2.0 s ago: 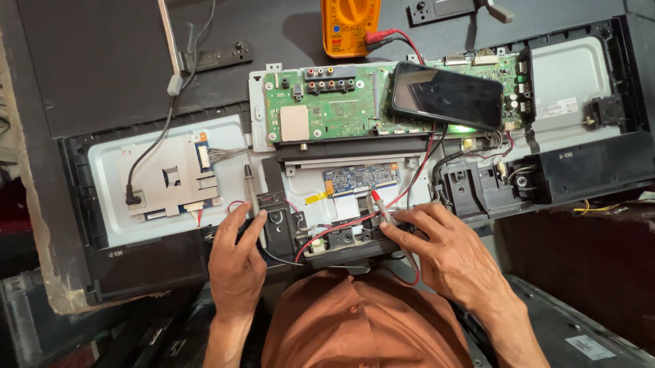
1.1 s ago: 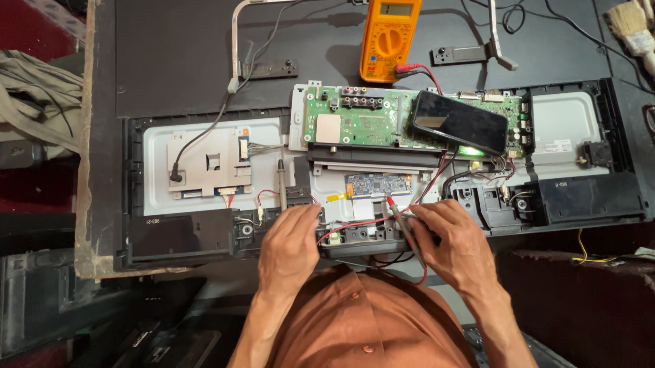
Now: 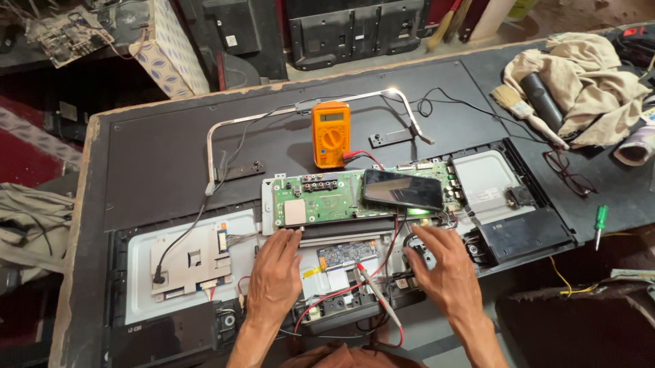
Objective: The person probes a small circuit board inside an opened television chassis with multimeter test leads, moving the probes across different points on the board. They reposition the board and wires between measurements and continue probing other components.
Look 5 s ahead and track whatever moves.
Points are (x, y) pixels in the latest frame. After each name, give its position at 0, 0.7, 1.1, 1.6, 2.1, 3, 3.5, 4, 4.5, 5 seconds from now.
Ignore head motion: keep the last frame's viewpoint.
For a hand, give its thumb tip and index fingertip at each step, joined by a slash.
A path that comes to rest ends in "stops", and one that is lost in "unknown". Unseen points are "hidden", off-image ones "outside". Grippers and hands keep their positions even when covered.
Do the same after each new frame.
red-tipped multimeter probe: (378, 293) (378, 293) (378, 293) (378, 293) (378, 293) (378, 293) (384, 298) (392, 293) stops
left hand: (296, 258)/(296, 232) (314, 281)/(315, 257) (313, 282)/(315, 258) (302, 279)/(302, 254) (309, 249)/(287, 212) (320, 248)/(310, 219) (352, 275)/(359, 270) (365, 275)/(357, 280) (374, 268)/(372, 275) (374, 269)/(374, 271)
right hand: (408, 251)/(416, 226) (419, 243)/(423, 221) (420, 217)/(439, 166) (410, 215)/(412, 161) (378, 249)/(377, 196) (383, 246)/(384, 222) (377, 267)/(377, 263) (376, 261)/(382, 260) (374, 259)/(378, 253) (373, 257)/(374, 249)

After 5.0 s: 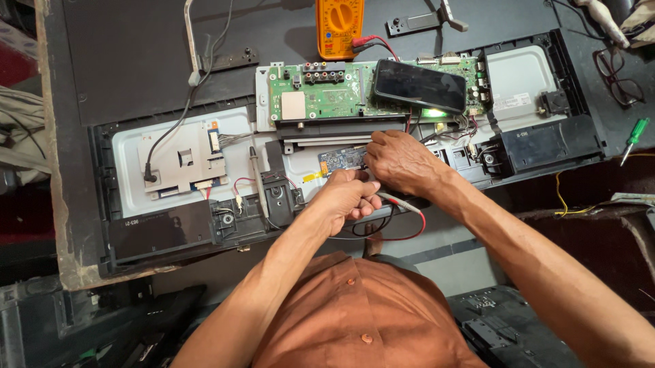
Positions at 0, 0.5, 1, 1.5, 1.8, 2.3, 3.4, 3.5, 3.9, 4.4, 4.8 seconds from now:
red-tipped multimeter probe: (397, 201) (398, 199) (390, 204) (386, 202) (380, 201) hidden hidden hidden hidden (377, 217) (377, 217)
left hand: (377, 183)/(376, 186) (376, 184)/(379, 187) (377, 188)/(369, 178) (375, 189)/(370, 181) (374, 191)/(363, 178) (377, 189)/(369, 179) (368, 190)/(369, 191) (363, 192)/(365, 188) (358, 192)/(363, 187) (316, 178)/(319, 171) (336, 180)/(331, 179)
right hand: (376, 172)/(379, 164) (377, 172)/(379, 163) (386, 176)/(389, 169) (384, 181)/(388, 175) (385, 174)/(390, 173) (385, 172)/(388, 171) (379, 170)/(385, 167) (379, 170)/(386, 166) (379, 174)/(383, 169) (370, 180)/(369, 172) (369, 185)/(356, 176)

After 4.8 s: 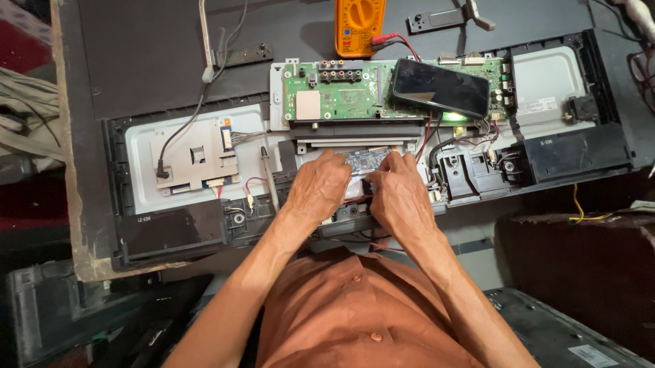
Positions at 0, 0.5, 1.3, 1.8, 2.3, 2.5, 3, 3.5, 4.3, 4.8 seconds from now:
left hand: (347, 179)/(342, 178) (358, 176)/(353, 178) (353, 174)/(350, 174) (349, 170)/(348, 169) (344, 165)/(343, 161) (335, 181)/(336, 165) (339, 189)/(334, 164) (334, 187)/(336, 165) (338, 187)/(341, 165) (347, 184)/(350, 171)
right hand: (380, 186)/(368, 176) (374, 182)/(370, 176) (370, 176)/(355, 183) (366, 174)/(351, 178) (368, 175)/(352, 173) (367, 174)/(352, 175) (358, 176)/(357, 179) (357, 180)/(362, 179) (356, 177)/(357, 170) (359, 174)/(354, 163)

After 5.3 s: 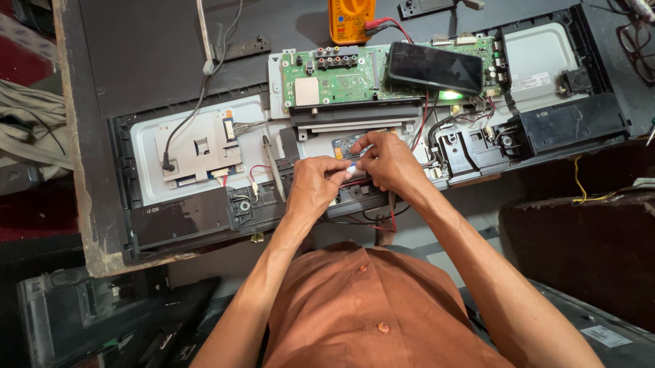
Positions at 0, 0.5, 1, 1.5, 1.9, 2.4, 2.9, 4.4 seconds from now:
left hand: (349, 172)/(349, 160) (345, 162)/(347, 160) (348, 161)/(349, 164) (349, 163)/(351, 166) (326, 166)/(330, 165) (285, 261)/(289, 253) (331, 206)/(329, 173) (340, 193)/(333, 159)
right hand: (358, 163)/(356, 153) (359, 165)/(357, 156) (355, 173)/(357, 172) (357, 176)/(357, 175) (358, 179)/(358, 175) (363, 183)/(360, 176) (364, 174)/(366, 170) (363, 175)/(365, 174)

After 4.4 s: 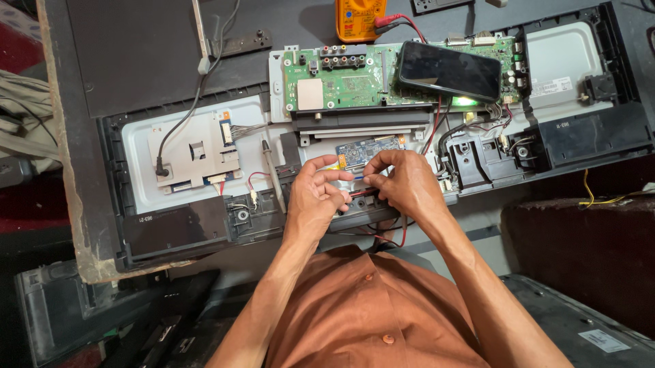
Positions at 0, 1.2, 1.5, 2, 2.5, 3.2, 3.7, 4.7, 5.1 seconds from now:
left hand: (343, 196)/(336, 159) (340, 202)/(337, 175) (336, 206)/(335, 179) (333, 205)/(336, 185) (339, 195)/(339, 188) stops
right hand: (366, 178)/(369, 177) (371, 196)/(359, 192) (370, 205)/(356, 198) (370, 212)/(354, 201) (370, 212)/(354, 201) (365, 205)/(359, 197) (368, 191)/(368, 189) (368, 195)/(366, 190) (373, 208)/(361, 199)

